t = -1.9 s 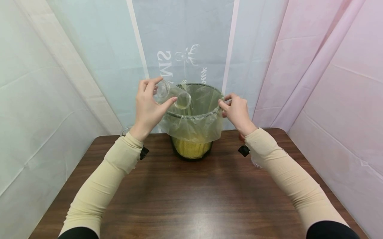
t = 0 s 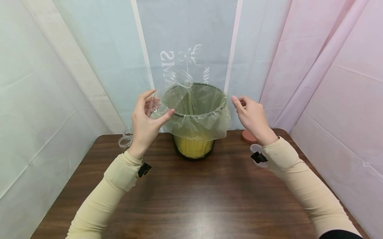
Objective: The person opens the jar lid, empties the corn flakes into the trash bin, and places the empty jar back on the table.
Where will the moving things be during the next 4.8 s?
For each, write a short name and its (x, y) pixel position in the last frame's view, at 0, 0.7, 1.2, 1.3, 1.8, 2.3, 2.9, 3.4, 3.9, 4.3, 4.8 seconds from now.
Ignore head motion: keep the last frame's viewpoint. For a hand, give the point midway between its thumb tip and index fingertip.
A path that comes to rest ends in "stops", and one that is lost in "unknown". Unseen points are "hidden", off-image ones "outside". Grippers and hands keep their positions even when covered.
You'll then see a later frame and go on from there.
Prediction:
clear plastic jar: (170, 92) (157, 93) (150, 99) (149, 100) (148, 108) (146, 115) (145, 125) (148, 134) (148, 142) (142, 148) (135, 152)
left hand: (166, 101) (161, 102) (158, 108) (157, 109) (154, 116) (151, 121) (151, 131) (152, 139) (151, 147) (145, 152) (137, 158)
right hand: (237, 99) (239, 101) (239, 107) (239, 109) (241, 115) (242, 125) (241, 138) (239, 151) (244, 155) (248, 156) (250, 158)

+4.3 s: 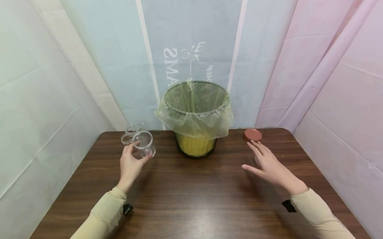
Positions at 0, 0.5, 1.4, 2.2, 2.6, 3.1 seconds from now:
clear plastic jar: (144, 145) (137, 149) (128, 153) (122, 157) stops
left hand: (147, 150) (139, 155) (130, 160) (123, 165) stops

